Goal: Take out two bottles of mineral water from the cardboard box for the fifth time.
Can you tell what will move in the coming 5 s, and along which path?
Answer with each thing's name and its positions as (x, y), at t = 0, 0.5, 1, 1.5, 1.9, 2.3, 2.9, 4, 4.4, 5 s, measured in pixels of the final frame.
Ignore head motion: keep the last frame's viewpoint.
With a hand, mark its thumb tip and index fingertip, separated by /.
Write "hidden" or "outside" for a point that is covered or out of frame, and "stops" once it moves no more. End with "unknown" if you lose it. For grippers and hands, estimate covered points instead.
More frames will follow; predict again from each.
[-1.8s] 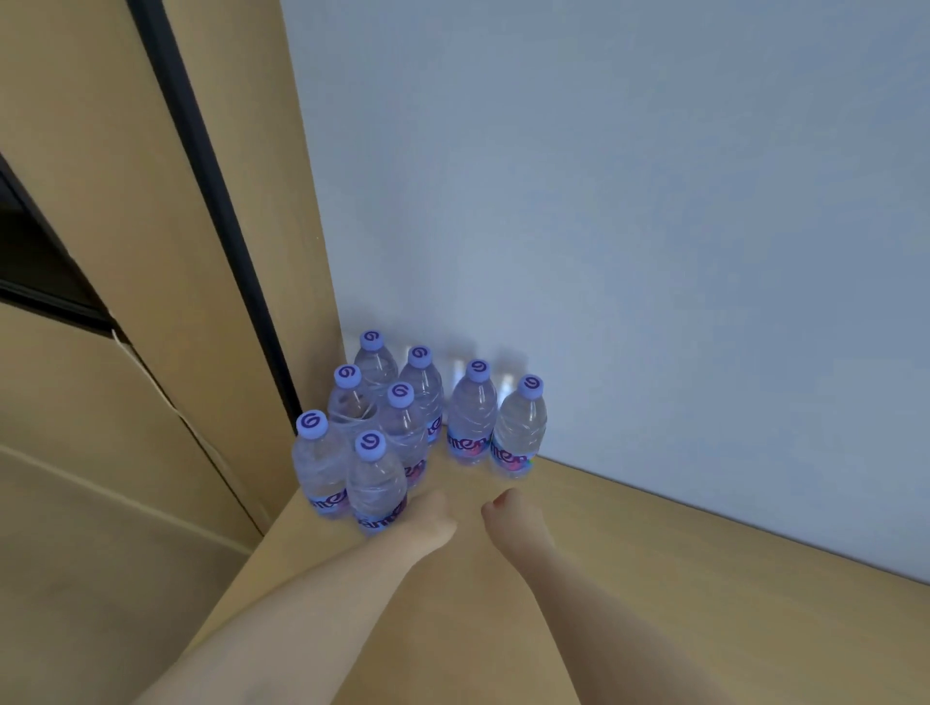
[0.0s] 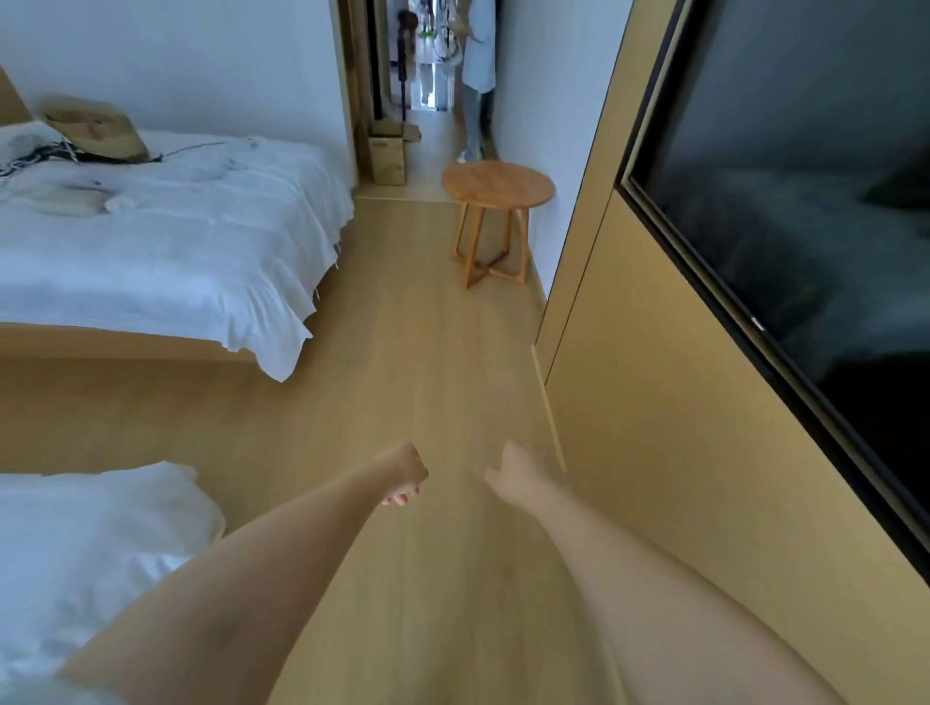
left hand: (419, 473)/(426, 478) (379, 282)/(383, 293) (389, 206)/(390, 209) (399, 161)/(399, 165) (391, 133)/(391, 139) (388, 122)/(388, 127) (387, 107)/(386, 112) (393, 79)/(392, 83) stops
right hand: (489, 468)/(508, 461) (437, 275)/(451, 278) (434, 202)/(445, 207) (438, 162)/(446, 167) (422, 130)/(429, 134) (413, 119)/(420, 123) (407, 101)/(413, 105) (407, 78)/(412, 81) (405, 75)/(408, 77) (401, 76)/(403, 80)

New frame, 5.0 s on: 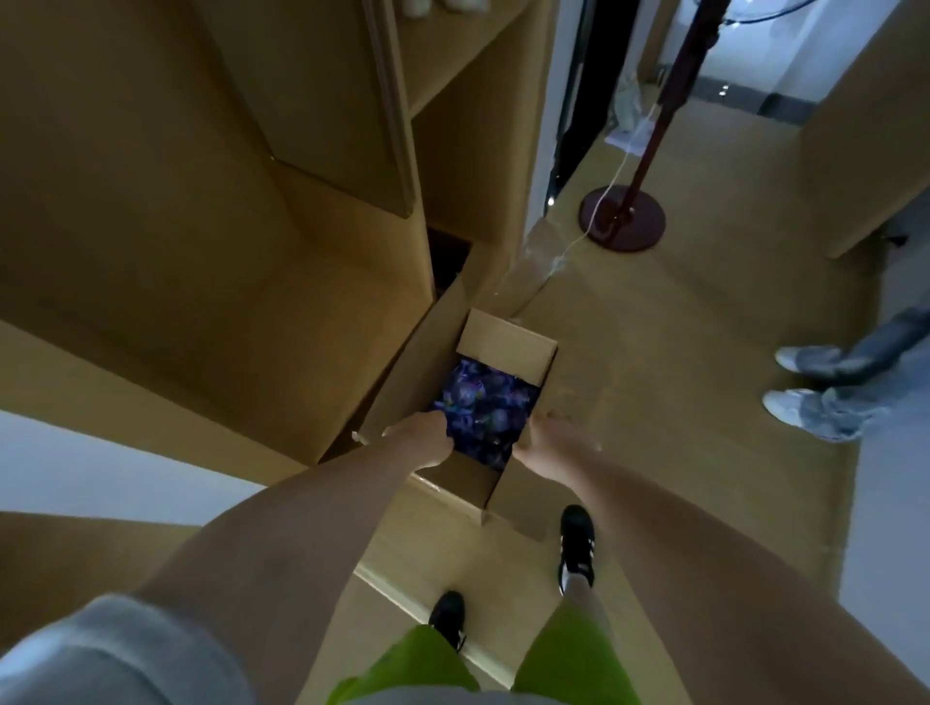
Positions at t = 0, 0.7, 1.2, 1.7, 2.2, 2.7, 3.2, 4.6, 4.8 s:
clear water bottle with purple cap: hidden hidden (496, 402) (496, 402) (491, 419) (490, 419) (484, 401) (471, 433) (474, 429)
left hand: (446, 435)/(438, 435) (453, 424)/(446, 432) (492, 440)/(500, 440) (495, 424)/(503, 426) (494, 429)/(501, 429) (500, 431)/(498, 434) (495, 387)/(484, 404) (480, 420)/(468, 442) (484, 416)/(471, 438)
right hand: (515, 441)/(533, 425) (510, 388)/(522, 379) (509, 386)/(517, 376) (506, 408)/(503, 401) (498, 430)/(488, 413) (489, 427)/(485, 413) (474, 400)/(477, 404) (502, 404)/(477, 415) (502, 401)/(481, 402)

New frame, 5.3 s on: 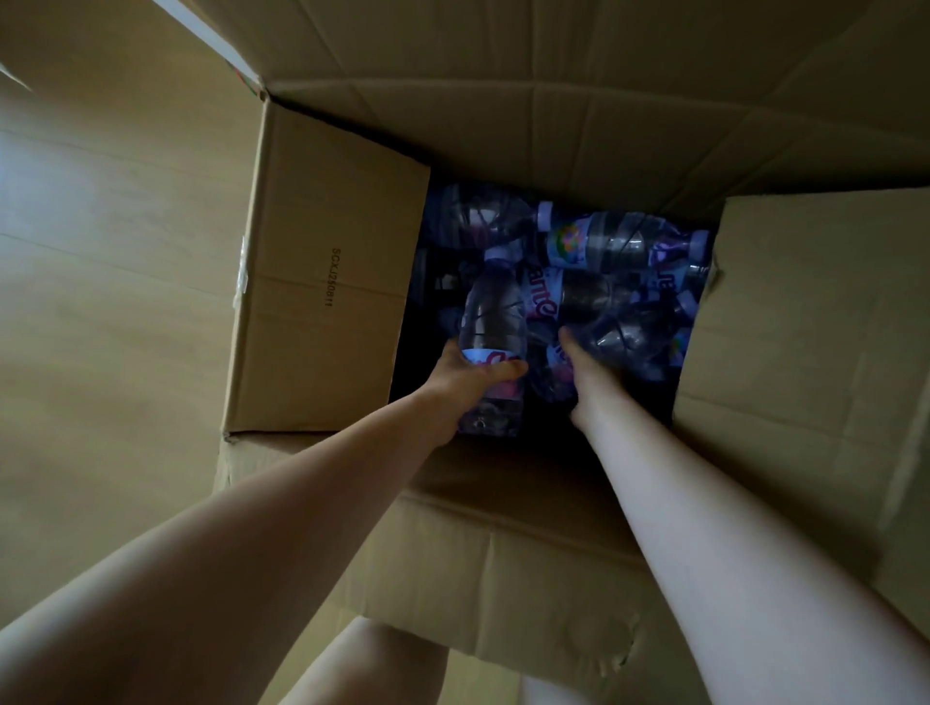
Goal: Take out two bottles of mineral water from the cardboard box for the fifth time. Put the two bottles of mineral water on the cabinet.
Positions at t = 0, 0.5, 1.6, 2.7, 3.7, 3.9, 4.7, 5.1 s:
clear water bottle with purple cap: (493, 346) (485, 355) hidden hidden hidden hidden outside outside
clear water bottle with purple cap: (607, 350) (572, 357) hidden hidden hidden hidden hidden hidden
left hand: (527, 363)/(484, 344) (519, 377)/(492, 368) unknown
right hand: (549, 328)/(555, 343) (531, 342)/(534, 352) unknown

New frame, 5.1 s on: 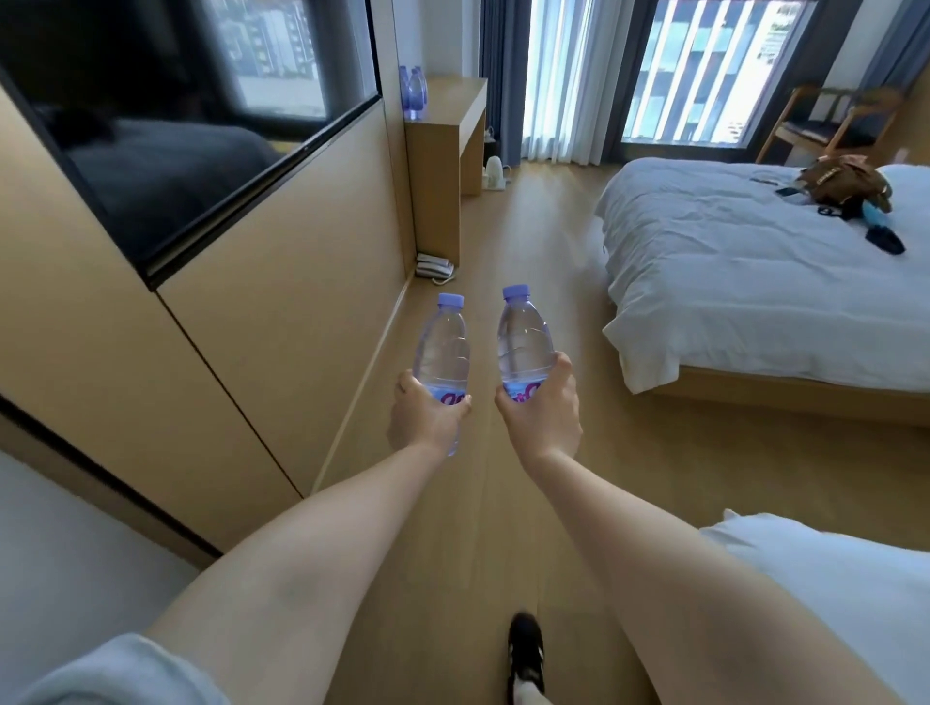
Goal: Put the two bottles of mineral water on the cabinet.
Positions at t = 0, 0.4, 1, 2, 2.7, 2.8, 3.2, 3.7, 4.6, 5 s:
clear water bottle with purple cap: (442, 374) (470, 251) (471, 151) (500, 93) (491, 73) (488, 72) (470, 63) (433, 75) (419, 73) (420, 79)
clear water bottle with purple cap: (525, 366) (523, 241) (501, 146) (526, 89) (510, 65) (506, 64) (484, 54) (447, 62) (423, 69) (423, 74)
left hand: (470, 394)/(415, 374) (488, 269)/(452, 264) (485, 168)/(463, 167) (508, 106)/(493, 103) (497, 84)/(485, 83) (493, 82)/(481, 82) (476, 71)/(464, 74) (439, 83)/(428, 87) (421, 87)/(414, 75) (425, 93)/(413, 85)
right hand: (498, 384)/(552, 354) (507, 262)/(540, 239) (490, 164)/(512, 157) (517, 102)/(533, 96) (502, 77)/(512, 72) (499, 76)/(508, 71) (476, 66)/(483, 63) (443, 75)/(445, 73) (425, 84)/(422, 85) (426, 90)/(418, 88)

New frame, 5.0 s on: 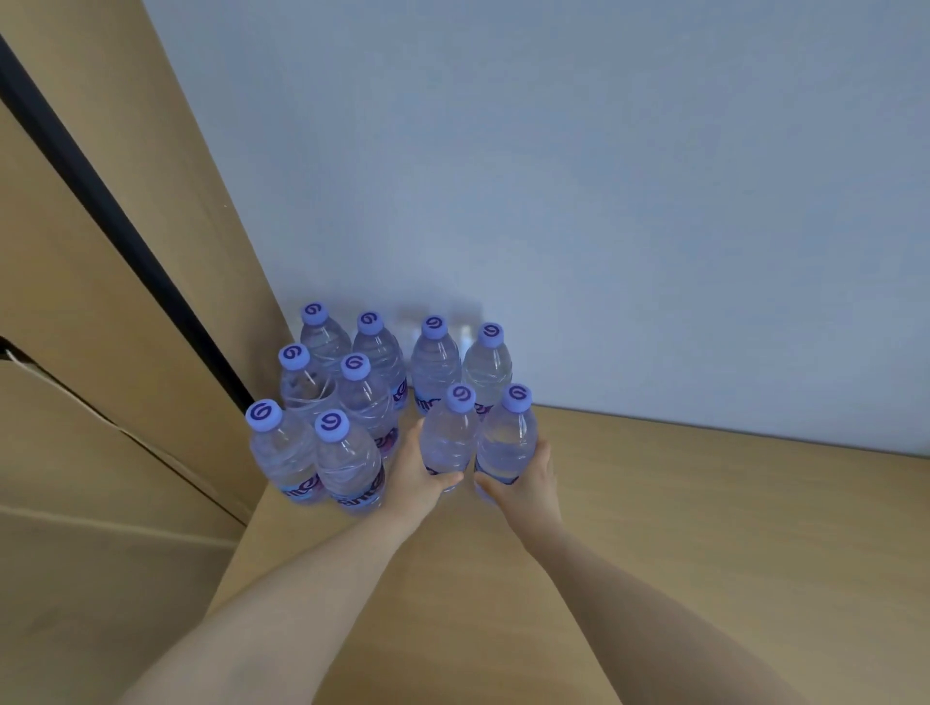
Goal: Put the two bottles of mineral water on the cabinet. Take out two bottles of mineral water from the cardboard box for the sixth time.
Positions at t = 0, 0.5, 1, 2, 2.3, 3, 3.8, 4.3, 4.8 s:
clear water bottle with purple cap: (448, 439) (440, 435) (432, 419) (427, 416) (427, 416) hidden hidden hidden hidden
clear water bottle with purple cap: (506, 442) (498, 448) (487, 427) (483, 426) (483, 426) hidden hidden hidden hidden
left hand: (462, 476)/(446, 422) (448, 479)/(418, 465) (447, 449)/(422, 447) (412, 498)/(424, 484) (319, 579)/(334, 582) outside outside outside outside
right hand: (474, 480)/(511, 444) (478, 485)/(509, 462) (467, 461)/(501, 444) (458, 500)/(469, 502) (366, 570)/(376, 577) outside outside outside outside

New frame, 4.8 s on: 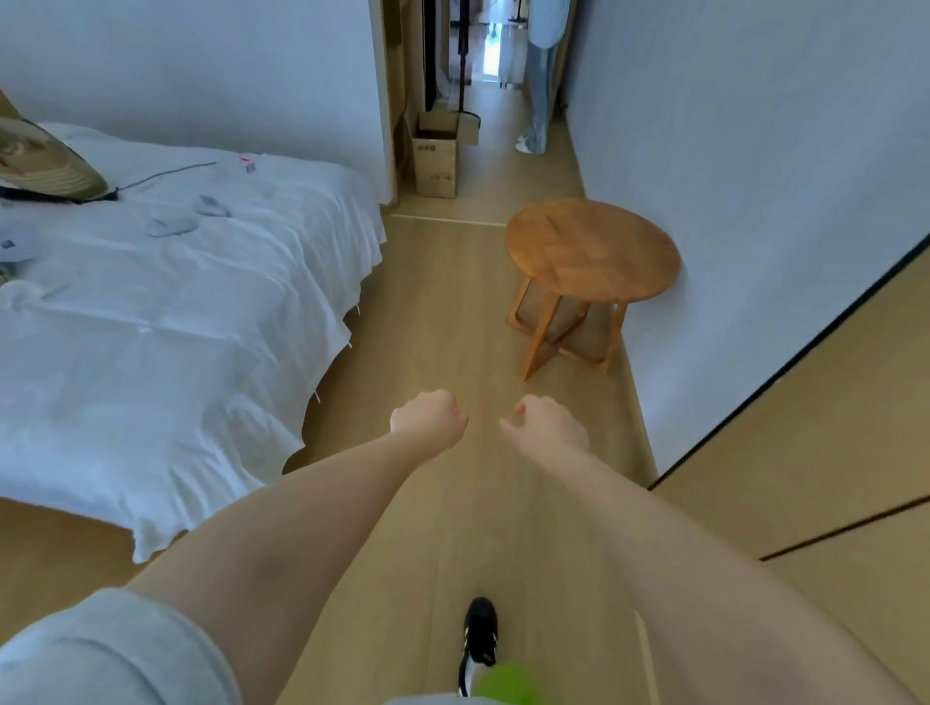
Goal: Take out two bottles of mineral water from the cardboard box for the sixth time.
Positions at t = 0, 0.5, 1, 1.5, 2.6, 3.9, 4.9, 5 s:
left hand: (454, 407)/(445, 419) (460, 231)/(453, 242) (453, 156)/(449, 162) (461, 100)/(460, 107) (457, 59)/(456, 63) (437, 86)/(436, 92) (435, 153)/(433, 158) (435, 156)/(434, 160)
right hand: (500, 417)/(518, 411) (484, 237)/(497, 240) (471, 159)/(482, 166) (481, 107)/(490, 112) (475, 62)/(479, 69) (451, 88)/(451, 92) (432, 158)/(430, 161) (431, 161)/(429, 163)

